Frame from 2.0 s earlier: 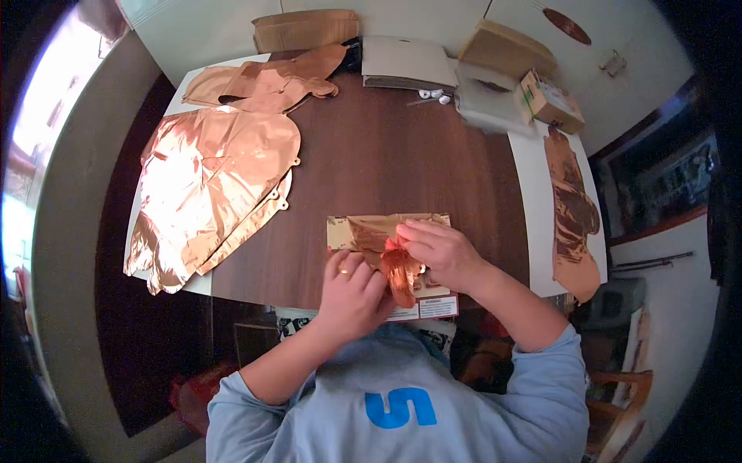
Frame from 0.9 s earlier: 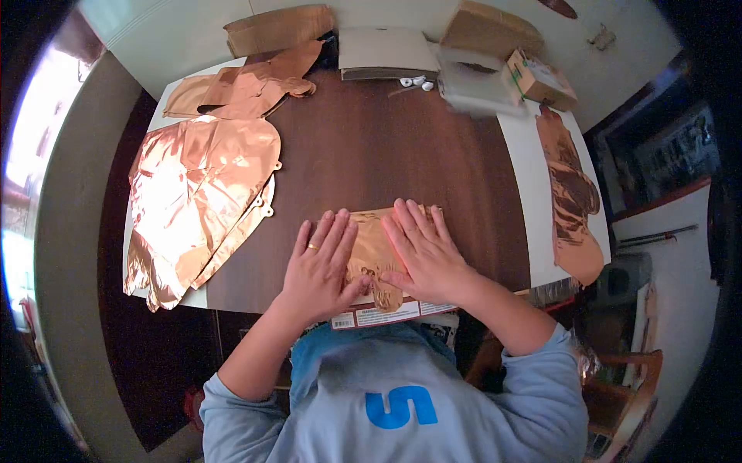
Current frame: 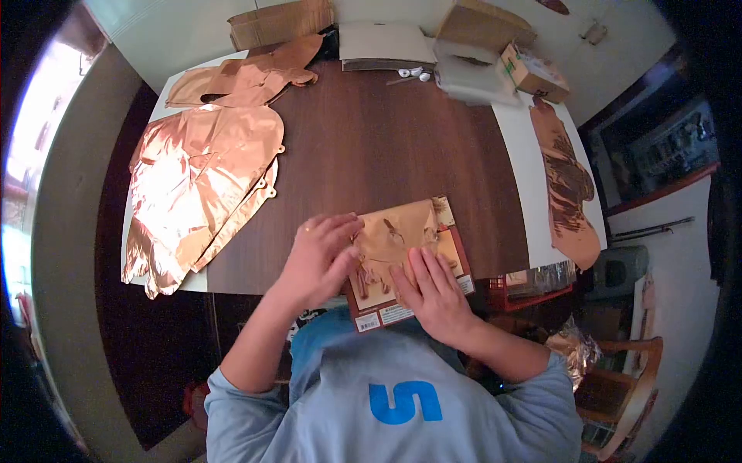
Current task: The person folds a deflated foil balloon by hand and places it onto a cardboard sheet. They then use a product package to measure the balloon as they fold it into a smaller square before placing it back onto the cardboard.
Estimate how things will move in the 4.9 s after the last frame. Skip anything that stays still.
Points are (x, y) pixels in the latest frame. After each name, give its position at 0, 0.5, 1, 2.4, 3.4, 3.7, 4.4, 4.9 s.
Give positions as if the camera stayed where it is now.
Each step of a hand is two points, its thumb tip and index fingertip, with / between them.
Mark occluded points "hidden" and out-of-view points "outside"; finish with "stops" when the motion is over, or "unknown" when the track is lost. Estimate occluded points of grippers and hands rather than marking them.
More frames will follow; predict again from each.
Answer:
rose-gold foil letter balloon: (397, 245) (456, 228) (429, 239) (403, 234) (399, 229) (399, 229) (398, 227) (392, 229)
cardboard package card with printed front: (406, 264) (472, 232) (436, 250) (404, 243) (397, 241) stops
left hand: (359, 253)/(357, 223) (339, 201)/(374, 198) (387, 220)/(395, 204) (375, 200)/(388, 173) (392, 286)/(400, 241) (390, 281)/(397, 240) (389, 282)/(397, 241) (347, 253)/(346, 239)
right hand: (410, 295)/(398, 265) (471, 274)/(468, 252) (439, 279)/(436, 251) (469, 277)/(478, 273) (447, 248)/(443, 251) (446, 255)/(445, 262) (442, 248)/(440, 254) (447, 244)/(443, 250)

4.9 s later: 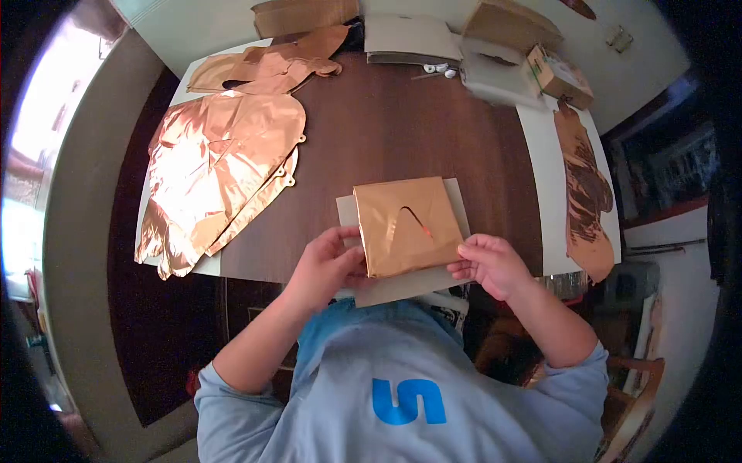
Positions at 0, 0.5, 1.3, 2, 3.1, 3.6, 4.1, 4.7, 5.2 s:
rose-gold foil letter balloon: (408, 226) (411, 224) (409, 226) (406, 222) (402, 221) (397, 220) (396, 217) (402, 223) (411, 226)
left hand: (362, 247)/(362, 233) (372, 237)/(362, 216) (370, 238)/(356, 206) (372, 238)/(352, 200) (411, 266)/(401, 204) (403, 302)/(424, 256) (424, 299)/(440, 247) (423, 255)/(430, 207) (406, 269)/(405, 214)
right hand: (462, 244)/(458, 250) (462, 233)/(462, 235) (459, 245)/(458, 219) (446, 249)/(450, 222) (442, 245)/(442, 212) (443, 245)/(441, 216) (442, 243)/(441, 213) (448, 248)/(455, 218) (471, 298)/(478, 298)

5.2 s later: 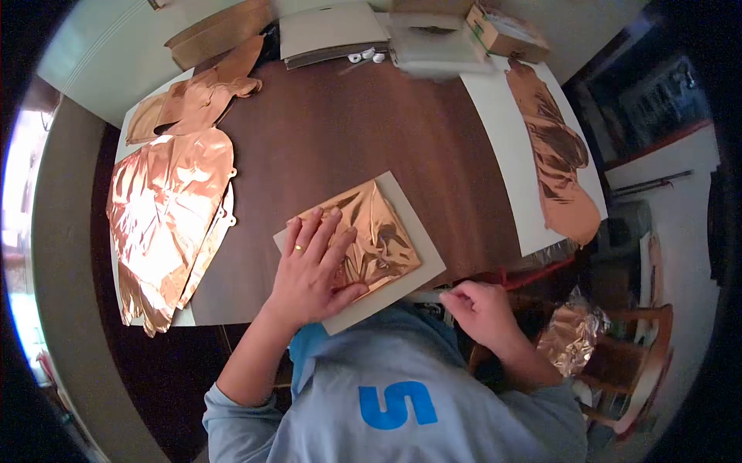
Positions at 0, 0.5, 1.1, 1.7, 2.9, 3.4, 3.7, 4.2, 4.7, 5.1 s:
rose-gold foil letter balloon: (359, 241) (360, 258) (356, 254) (348, 250) (347, 250) (346, 216) (350, 201) (364, 166) (354, 236) (347, 240)
cardboard package card with printed front: (362, 251) (364, 269) (363, 265) (352, 265) (344, 279) (345, 287) (346, 282) (342, 266) (398, 239) (398, 239)
left hand: (364, 287)/(350, 230) (363, 305)/(353, 254) (321, 319)/(296, 277) (334, 315)/(297, 273) (334, 309)/(295, 271) (337, 330)/(297, 271) (340, 326)/(306, 275) (338, 316)/(314, 275) (303, 314)/(277, 267) (331, 292)/(321, 251)
right hand: (443, 300)/(452, 296) (423, 296)/(411, 296) (438, 283)/(422, 286) (425, 297)/(421, 306) (399, 297)/(404, 284) (390, 233)/(399, 222) (390, 164)/(395, 174) (495, 37)/(439, 33) (385, 232)/(392, 245) (405, 263)/(421, 272)

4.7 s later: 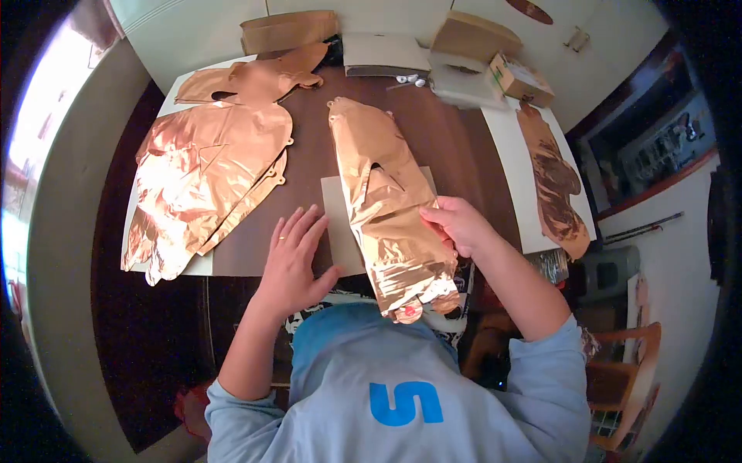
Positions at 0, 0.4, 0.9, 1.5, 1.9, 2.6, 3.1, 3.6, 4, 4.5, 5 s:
rose-gold foil letter balloon: (392, 208) (386, 210) (397, 208) (391, 199) (393, 202) (380, 216) (384, 223) stops
left hand: (336, 270)/(324, 218) (366, 253)/(364, 214) (377, 253)/(378, 214) (386, 252)/(389, 215) (366, 273)/(362, 233) (349, 300)/(348, 278) (351, 276)/(364, 280) (349, 283)/(358, 286) (359, 284)/(366, 285) (344, 275)/(361, 273) (357, 277)/(369, 286)
right hand: (418, 208)/(422, 221) (431, 237)/(442, 250) (436, 222)/(439, 214) (428, 230)/(428, 214) (447, 230)/(448, 219) (429, 279)/(418, 287) (442, 264)/(418, 273) (427, 284)/(422, 275) (431, 282)/(435, 273) (432, 283)/(424, 285) (428, 285)/(417, 289)

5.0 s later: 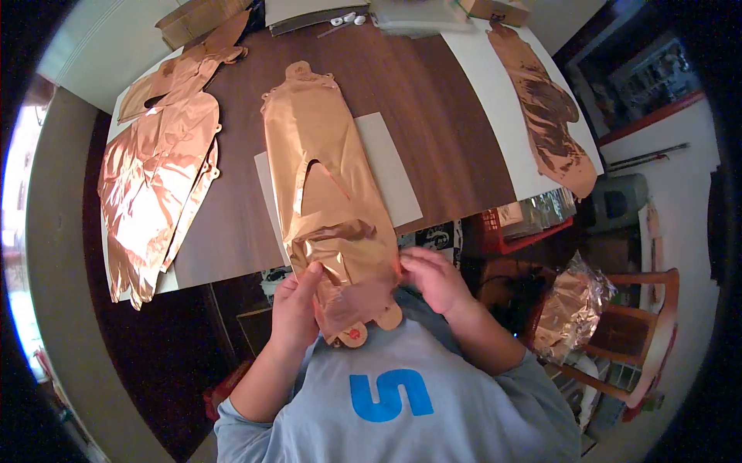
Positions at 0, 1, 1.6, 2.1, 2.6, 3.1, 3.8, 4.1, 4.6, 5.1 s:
rose-gold foil letter balloon: (332, 199) (333, 201) (334, 202) (332, 201) (330, 201) (331, 203) (325, 168) (327, 157) (324, 158) (318, 161)
left hand: (311, 264)/(329, 270) (316, 271)/(324, 271) (324, 283)/(319, 267) (311, 269)/(321, 273) (313, 273)/(317, 273) (312, 273)/(315, 267) (292, 204)/(268, 173) (290, 196)/(265, 165) (291, 204)/(259, 167) (284, 215)/(264, 179)
right hand: (402, 255)/(391, 261) (395, 247)/(393, 258) (391, 249)/(395, 260) (398, 252)/(395, 265) (388, 253)/(391, 262) (398, 248)/(397, 261) (385, 178)/(387, 196) (379, 173)/(389, 194) (382, 184)/(381, 165) (376, 184)/(369, 158)

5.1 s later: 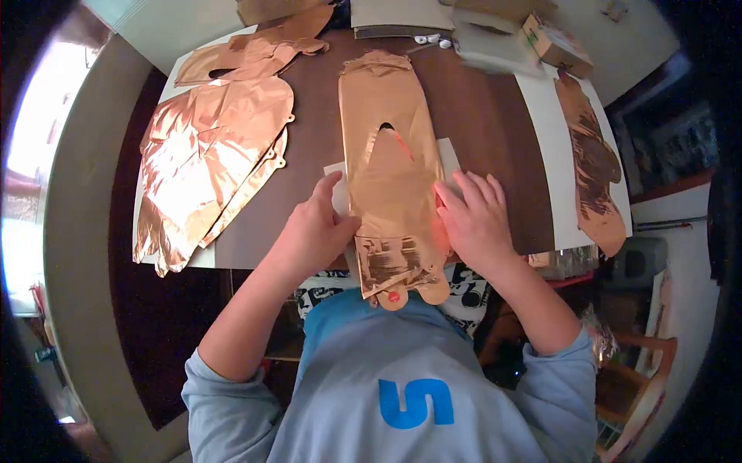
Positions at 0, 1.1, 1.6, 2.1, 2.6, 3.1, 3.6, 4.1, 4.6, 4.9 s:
rose-gold foil letter balloon: (393, 177) (392, 176) (392, 174) (392, 175) (393, 174) (394, 168) (402, 161) stops
left hand: (351, 222)/(334, 181) (362, 230)/(372, 214) (356, 262)/(369, 238) (355, 265)/(369, 237) (347, 257)/(361, 232) (338, 133)/(341, 121) (397, 198)/(393, 139) (398, 198)/(392, 139) unknown
right hand: (441, 211)/(440, 185) (439, 219)/(433, 188) (399, 269)/(392, 220) (400, 276)/(394, 221) (364, 289)/(370, 240) (364, 291)/(366, 238) (367, 289)/(371, 235) (422, 245)/(443, 199) (418, 238)/(437, 188) (400, 251)/(414, 198)

